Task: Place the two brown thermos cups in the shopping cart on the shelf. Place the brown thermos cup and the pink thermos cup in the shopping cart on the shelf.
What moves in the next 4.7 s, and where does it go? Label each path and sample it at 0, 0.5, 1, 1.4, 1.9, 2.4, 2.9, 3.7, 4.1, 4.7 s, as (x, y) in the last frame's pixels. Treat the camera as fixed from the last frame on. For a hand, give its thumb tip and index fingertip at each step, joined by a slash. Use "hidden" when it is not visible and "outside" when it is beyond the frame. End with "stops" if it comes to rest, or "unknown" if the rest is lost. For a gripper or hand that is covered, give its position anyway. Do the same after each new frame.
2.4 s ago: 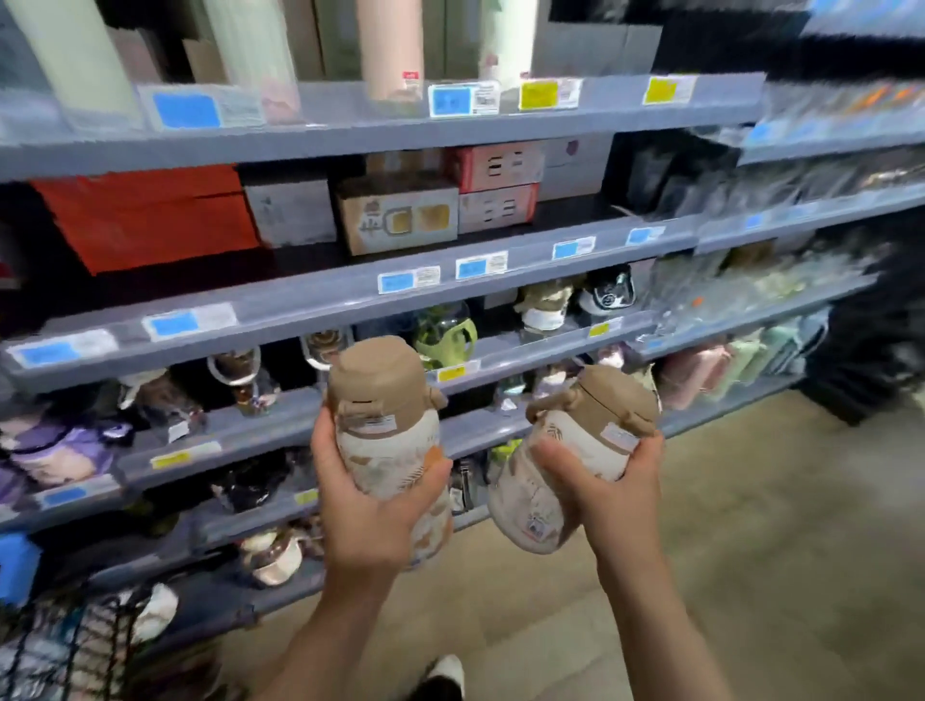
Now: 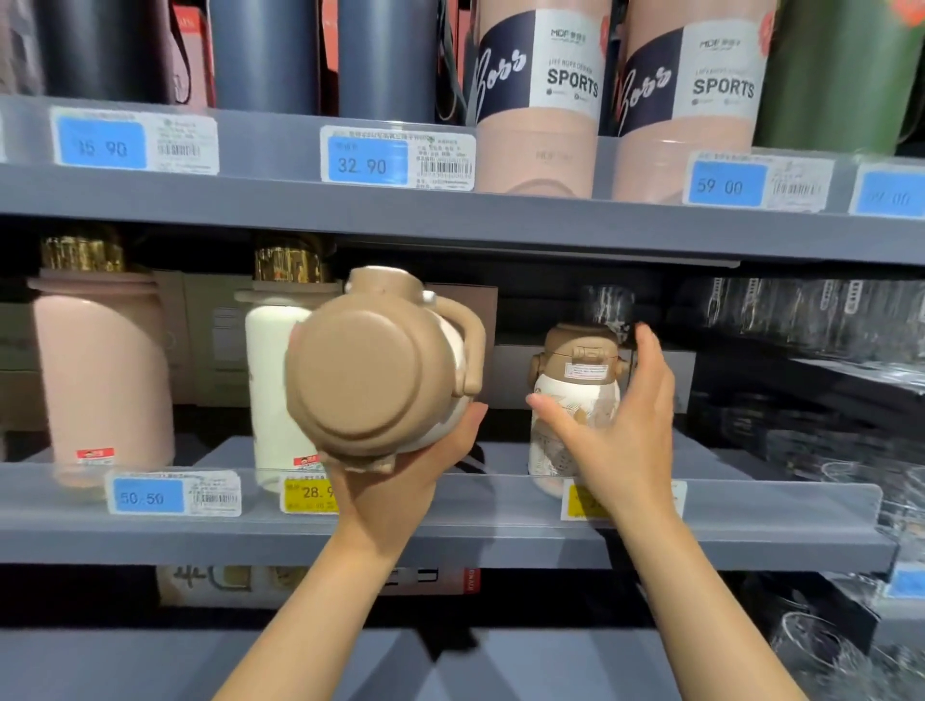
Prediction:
tall leaf-patterned thermos with brown lid: (387, 369) (441, 382) (451, 375) (438, 376) (458, 382) stops
left hand: (491, 416)/(449, 354) (503, 414)/(387, 316) (498, 369)/(413, 330) (489, 358)/(390, 319) (517, 399)/(409, 300) (514, 431)/(423, 325) (443, 520)/(416, 445) unknown
right hand: (532, 393)/(640, 323) (523, 406)/(610, 328) (523, 409)/(610, 332) (512, 413)/(600, 323) (511, 426)/(599, 329) (512, 429)/(602, 330) (530, 473)/(582, 393) unknown

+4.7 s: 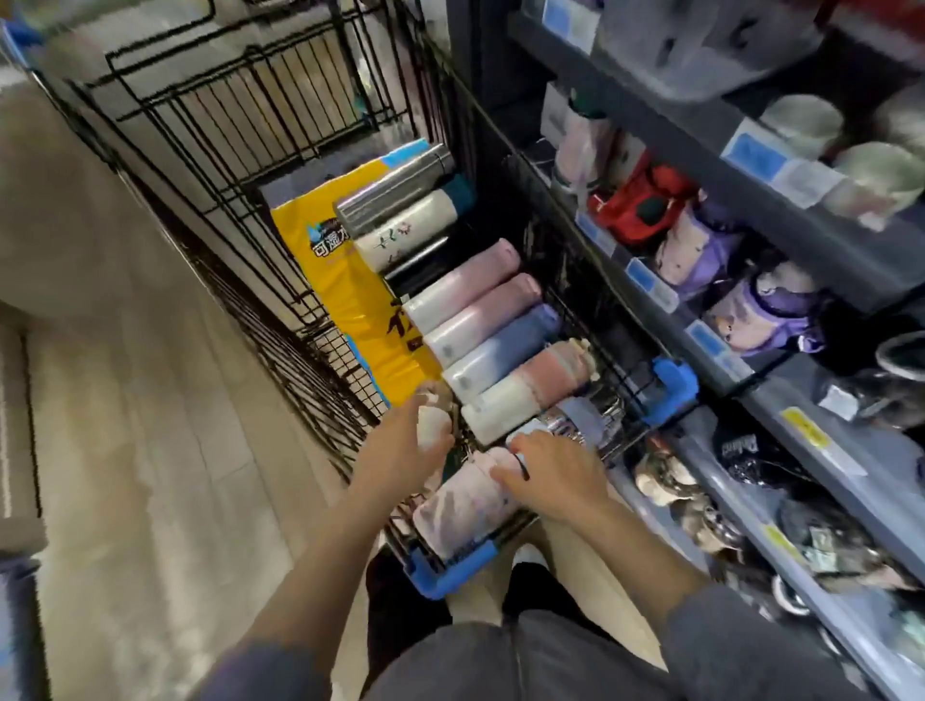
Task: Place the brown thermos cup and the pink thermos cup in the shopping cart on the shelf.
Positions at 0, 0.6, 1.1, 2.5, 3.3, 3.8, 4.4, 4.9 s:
second short leaf-patterned thermos with brown lid: (431, 422) (431, 439) (411, 402) (360, 346) outside hidden hidden hidden
short pink floral thermos with handle: (468, 503) (468, 503) (468, 503) (462, 461) hidden hidden hidden hidden
left hand: (451, 433)/(430, 397) (452, 448)/(418, 374) (432, 402)/(408, 337) (362, 387)/(343, 294) unknown
right hand: (492, 460)/(514, 447) (523, 442)/(543, 445) (531, 446)/(543, 448) (431, 442)/(512, 441) unknown

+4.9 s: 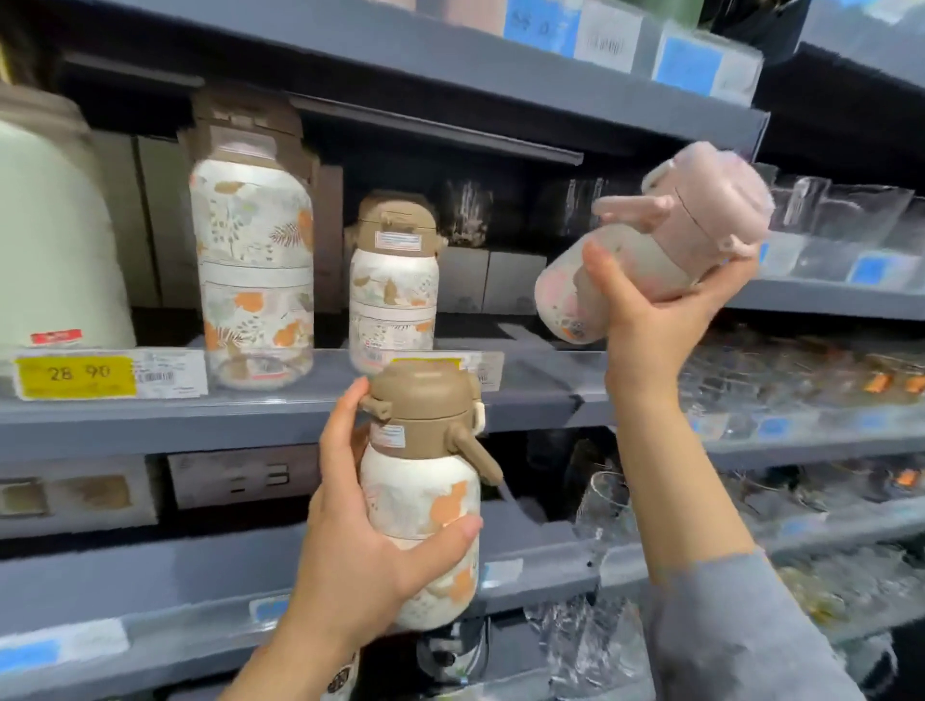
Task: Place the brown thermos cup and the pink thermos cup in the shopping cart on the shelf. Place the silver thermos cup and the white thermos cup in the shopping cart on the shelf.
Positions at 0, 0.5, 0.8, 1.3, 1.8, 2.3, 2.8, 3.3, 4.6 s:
second short leaf-patterned thermos with brown lid: (421, 491) (477, 504) (480, 532) (563, 461) (560, 252) (503, 293) (493, 290) (503, 290) hidden
short pink floral thermos with handle: (653, 243) (598, 297) (600, 298) (624, 293) (624, 293) (624, 293) (624, 293) (624, 293) hidden
left hand: (488, 547)/(381, 373) (530, 550)/(423, 408) (531, 575)/(420, 442) (563, 494)/(514, 392) (465, 407)/(408, 320) (443, 414)/(389, 345) stops
right hand: (595, 254)/(703, 231) (565, 297)/(623, 244) (567, 307)/(632, 248) (538, 570)/(594, 369) (536, 266)/(606, 165) (488, 264)/(521, 196) (459, 315)/(523, 210) (475, 322)/(544, 211) unknown

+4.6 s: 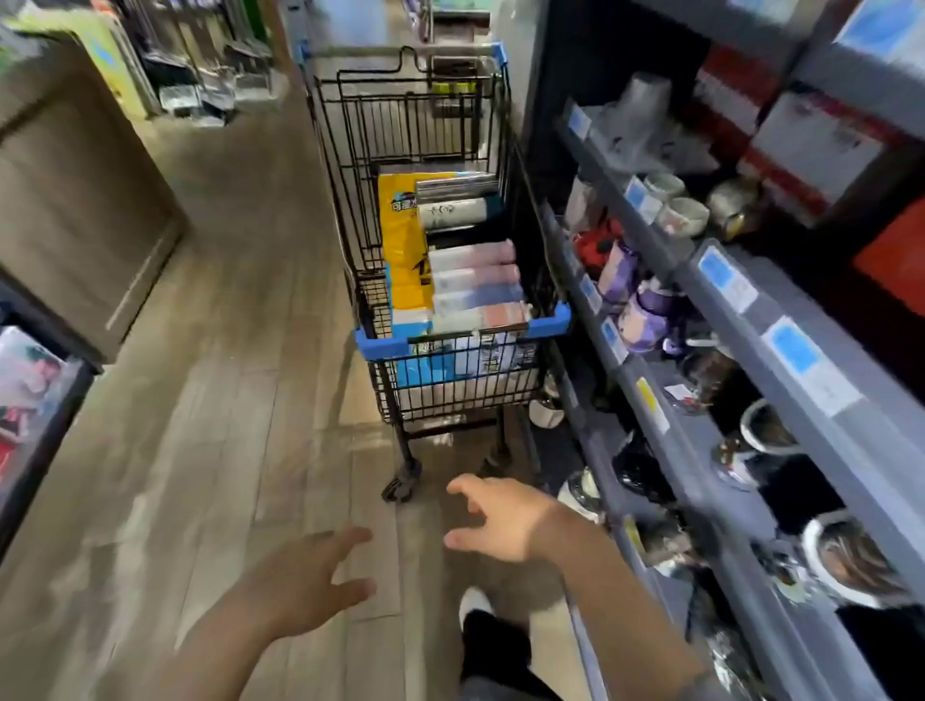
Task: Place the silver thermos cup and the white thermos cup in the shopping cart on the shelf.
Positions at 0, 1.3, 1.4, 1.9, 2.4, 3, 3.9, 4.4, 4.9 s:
silver steel thermos: (457, 188) (449, 147) (451, 153) (442, 150) (390, 90) (389, 103) (383, 163) (410, 284) (610, 272)
white flower-print thermos with teal lid: (460, 212) (460, 212) (460, 212) (460, 212) (458, 211) (458, 210) (449, 247) (461, 428) (730, 425)
left hand: (383, 574)/(386, 517) (446, 182)/(448, 178) (450, 187)/(454, 179) (454, 185)/(450, 181) (397, 147)/(401, 168) (398, 153)/(402, 175) (391, 214)/(412, 196) (391, 322)/(452, 283) (590, 307)/(626, 256)
right hand: (439, 533)/(444, 481) (411, 253)/(419, 245) (416, 252)/(424, 247) (427, 231)/(434, 233) (459, 193)/(463, 218) (448, 193)/(468, 215) (429, 238)/(463, 242) (428, 379)/(489, 436) (658, 372)/(778, 441)

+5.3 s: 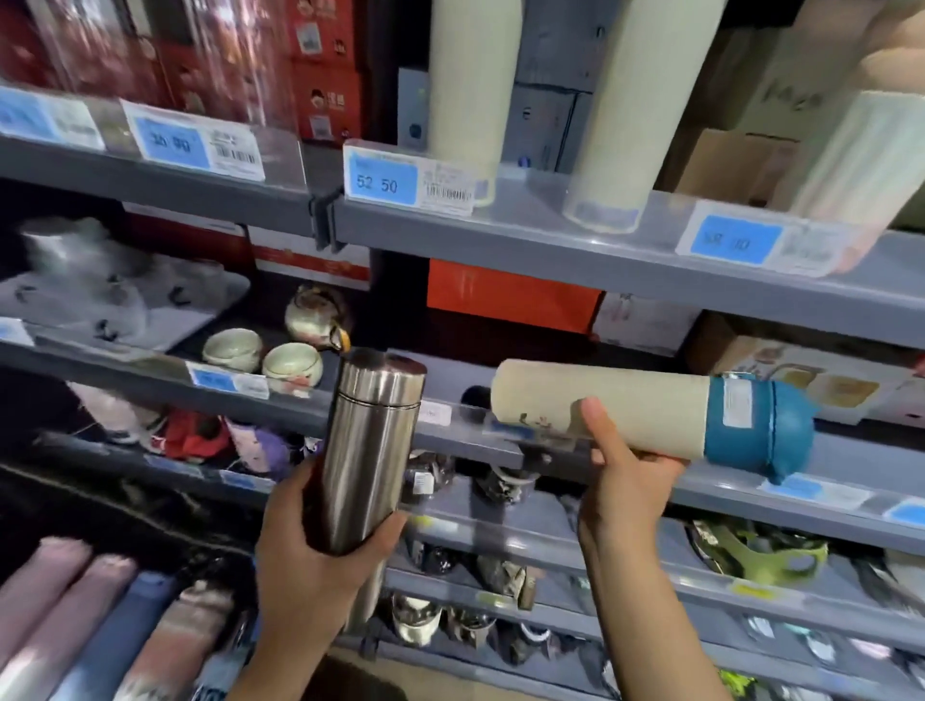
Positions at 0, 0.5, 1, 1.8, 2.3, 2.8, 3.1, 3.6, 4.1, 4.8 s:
silver steel thermos: (361, 477) (391, 448) (395, 451) (451, 442) (422, 357) (433, 321) (442, 318) (442, 324) stops
white flower-print thermos with teal lid: (647, 415) (604, 365) (569, 359) (561, 351) (561, 351) (561, 351) (561, 351) (561, 351) (561, 351) (534, 352)
left hand: (400, 532)/(335, 454) (430, 489)/(359, 430) (435, 493)/(362, 430) (485, 506)/(437, 428) (352, 496)/(302, 443) (339, 506)/(311, 472) (375, 444)/(341, 390) (408, 444)/(366, 383) stops
right hand: (580, 408)/(653, 401) (559, 362)/(621, 355) (529, 358)/(582, 340) (416, 475)/(432, 429) (409, 334)/(424, 343) (416, 302)/(438, 310) (410, 299)/(447, 309) (412, 324)/(457, 342) (533, 370)/(614, 335) (499, 381)/(553, 350)

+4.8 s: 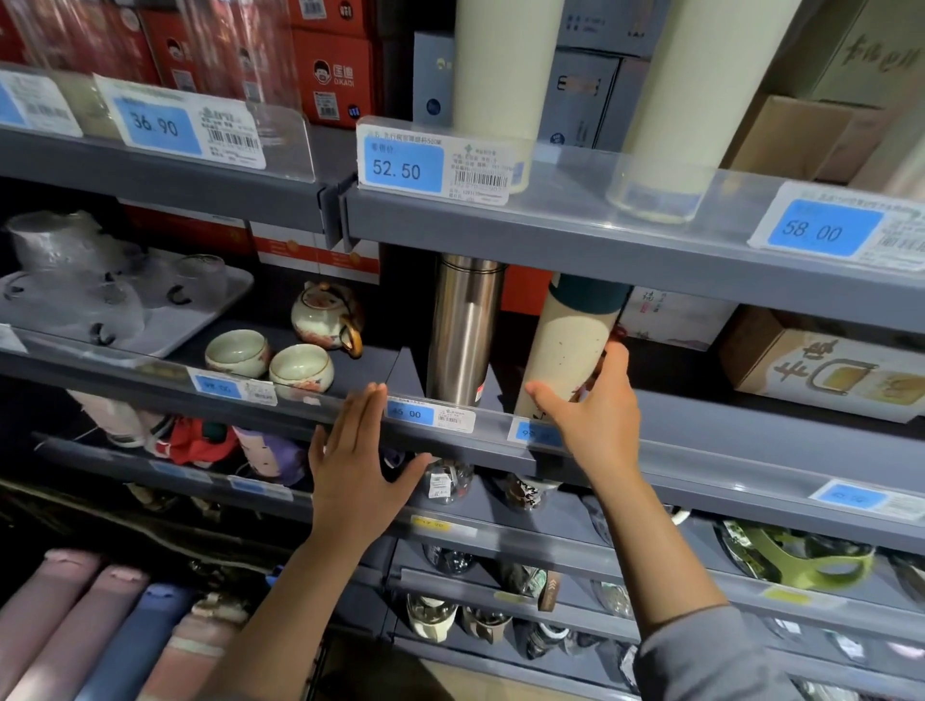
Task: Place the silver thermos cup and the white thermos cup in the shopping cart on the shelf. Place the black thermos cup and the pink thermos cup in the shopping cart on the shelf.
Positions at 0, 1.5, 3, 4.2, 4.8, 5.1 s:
tall pink-to-white gradient thermos: (36, 607) (36, 607) (77, 644) outside outside outside
left hand: (426, 453)/(381, 392) outside outside outside outside outside/(507, 688)
right hand: (527, 385)/(586, 350) outside outside/(74, 600) outside outside outside/(876, 679)

